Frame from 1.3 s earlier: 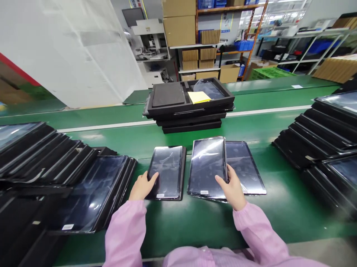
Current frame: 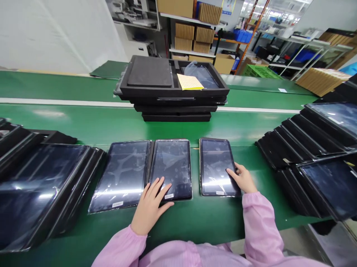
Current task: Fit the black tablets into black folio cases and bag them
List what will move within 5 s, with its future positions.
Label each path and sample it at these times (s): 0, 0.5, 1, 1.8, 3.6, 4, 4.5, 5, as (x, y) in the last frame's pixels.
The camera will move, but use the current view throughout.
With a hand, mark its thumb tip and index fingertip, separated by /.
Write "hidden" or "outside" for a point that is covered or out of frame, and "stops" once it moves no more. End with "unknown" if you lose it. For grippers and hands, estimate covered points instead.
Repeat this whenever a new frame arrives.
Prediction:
clear protective film: hidden hidden hidden (173, 172) (122, 216) (171, 170) stops
left hand: (169, 199)/(171, 185) (163, 202)/(169, 190) (152, 202)/(156, 198) (144, 200)/(151, 200) (147, 198)/(136, 181) (147, 197)/(138, 181) (183, 190)/(190, 177) (199, 191)/(197, 172)
right hand: (226, 168)/(227, 163) (222, 170)/(227, 162) (228, 165)/(230, 158) (192, 163)/(192, 163) (150, 218)/(145, 237) (191, 187)/(189, 172) (207, 186)/(197, 187) (219, 144)/(218, 144)

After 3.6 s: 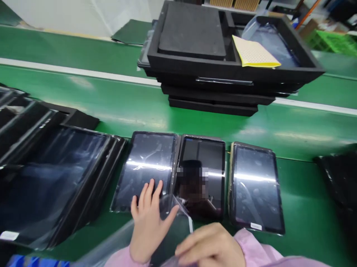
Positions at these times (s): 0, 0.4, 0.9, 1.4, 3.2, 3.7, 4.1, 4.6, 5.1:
black tablet with protective film: (256, 188) (256, 188) (256, 188) (251, 184) hidden hidden (284, 200) (211, 179) (204, 175)
clear protective film: (148, 234) (204, 180) (204, 180) (204, 180) (204, 180) (204, 180) (204, 180) hidden hidden
left hand: (171, 202)/(161, 180) (172, 201)/(163, 181) (214, 206)/(222, 188) (232, 208)/(232, 185) (243, 201)/(233, 183) (241, 204)/(233, 185) (193, 181)/(191, 163) (184, 171)/(183, 153) (193, 163)/(187, 150)
right hand: (184, 254)/outside (228, 209)/(229, 191) (251, 215)/(236, 212) (267, 153)/(263, 153) unknown

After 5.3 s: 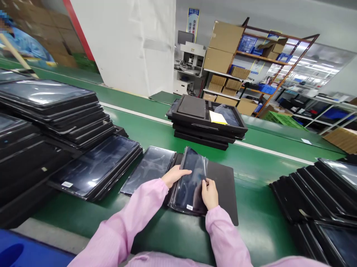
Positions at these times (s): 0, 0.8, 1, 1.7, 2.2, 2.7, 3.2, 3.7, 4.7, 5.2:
black tablet with protective film: (190, 182) (194, 169) (198, 164) (202, 164) (197, 165) (198, 166) (199, 167) (197, 168) (200, 175) (200, 177)
black tablet with protective film: (191, 184) (197, 163) (203, 158) (208, 162) (202, 163) (203, 164) (205, 165) (202, 167) (205, 173) (206, 176)
left hand: (193, 171)/(190, 171) (174, 158)/(177, 163) (178, 140)/(184, 148) (198, 138)/(203, 142) (196, 137)/(200, 144) (197, 137)/(201, 144) (198, 138)/(201, 145) (195, 139)/(199, 147) (199, 143)/(200, 151) (201, 146)/(201, 154)
right hand: (202, 180)/(203, 182) (198, 171)/(199, 170) (198, 169)/(198, 159) (192, 195)/(204, 150) (201, 184)/(203, 156) (204, 182)/(204, 157) (202, 183)/(204, 157) (202, 183)/(201, 159) (199, 191)/(202, 168) (204, 184)/(204, 173)

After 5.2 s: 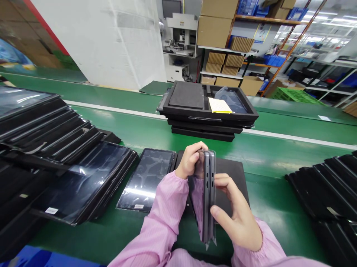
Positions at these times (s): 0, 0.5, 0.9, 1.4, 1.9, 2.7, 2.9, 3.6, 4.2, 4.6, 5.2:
black tablet with protective film: (204, 195) (204, 197) (206, 198) (207, 199) (205, 197) (203, 173) (203, 173) (217, 176) (217, 181) (215, 194) (201, 173)
black tablet with protective film: (212, 194) (211, 196) (213, 197) (215, 198) (213, 196) (210, 171) (211, 171) (232, 176) (232, 181) (229, 194) (209, 170)
left hand: (201, 152)/(203, 157) (202, 153)/(203, 158) (204, 153)/(205, 158) (206, 154)/(206, 159) (204, 153)/(204, 157) (197, 137)/(201, 144) (198, 137)/(202, 145) (211, 143)/(215, 147) (212, 146)/(214, 152) (210, 156)/(216, 162) (189, 126)/(194, 131)
right hand: (210, 204)/(209, 189) (214, 201)/(210, 189) (210, 204)/(208, 188) (215, 205)/(210, 192) (209, 206)/(208, 188) (189, 215)/(205, 160) (192, 215)/(207, 160) (228, 219)/(223, 170) (224, 231)/(223, 182) (213, 215)/(224, 199) (198, 208)/(201, 169)

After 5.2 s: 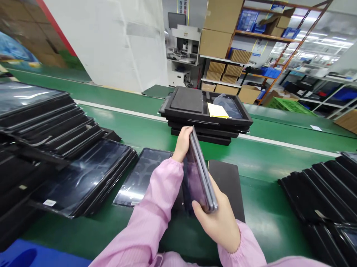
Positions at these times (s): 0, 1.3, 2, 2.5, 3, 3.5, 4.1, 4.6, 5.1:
black tablet with protective film: (197, 172) (190, 169) (191, 169) (192, 171) (195, 175) (193, 179) (193, 183) (190, 187) (189, 194)
black tablet with protective film: (205, 169) (194, 167) (195, 167) (197, 169) (200, 174) (198, 178) (198, 181) (196, 186) (195, 192)
left hand: (188, 128)/(192, 133) (186, 131)/(188, 132) (188, 132)/(190, 132) (191, 133)/(193, 133) (195, 136)/(197, 136) (193, 140)/(194, 139) (192, 142)/(196, 139) (185, 142)/(200, 139) (184, 147)/(198, 146)
right hand: (193, 204)/(197, 167) (199, 199)/(189, 170) (199, 207)/(191, 172) (198, 209)/(191, 175) (197, 217)/(192, 180) (197, 222)/(189, 184) (199, 221)/(188, 185) (196, 225)/(186, 189) (185, 222)/(182, 184)

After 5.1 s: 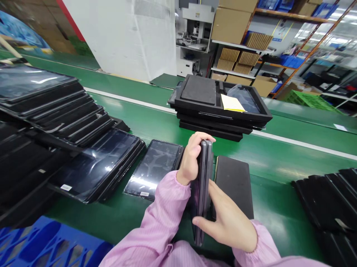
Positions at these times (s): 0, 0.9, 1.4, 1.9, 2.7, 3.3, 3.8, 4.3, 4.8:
black tablet with protective film: (201, 191) (213, 166) (215, 175) (215, 172) (221, 168) (220, 169) (218, 169) (218, 169) (217, 172)
black tablet with protective film: (207, 191) (223, 163) (232, 175) (232, 172) (240, 167) (236, 169) (236, 169) (236, 169) (235, 172)
left hand: (198, 142)/(213, 142) (195, 131)/(197, 145) (213, 140)/(210, 148) (212, 140)/(209, 146) (216, 140)/(213, 145) (214, 141)/(211, 147) stops

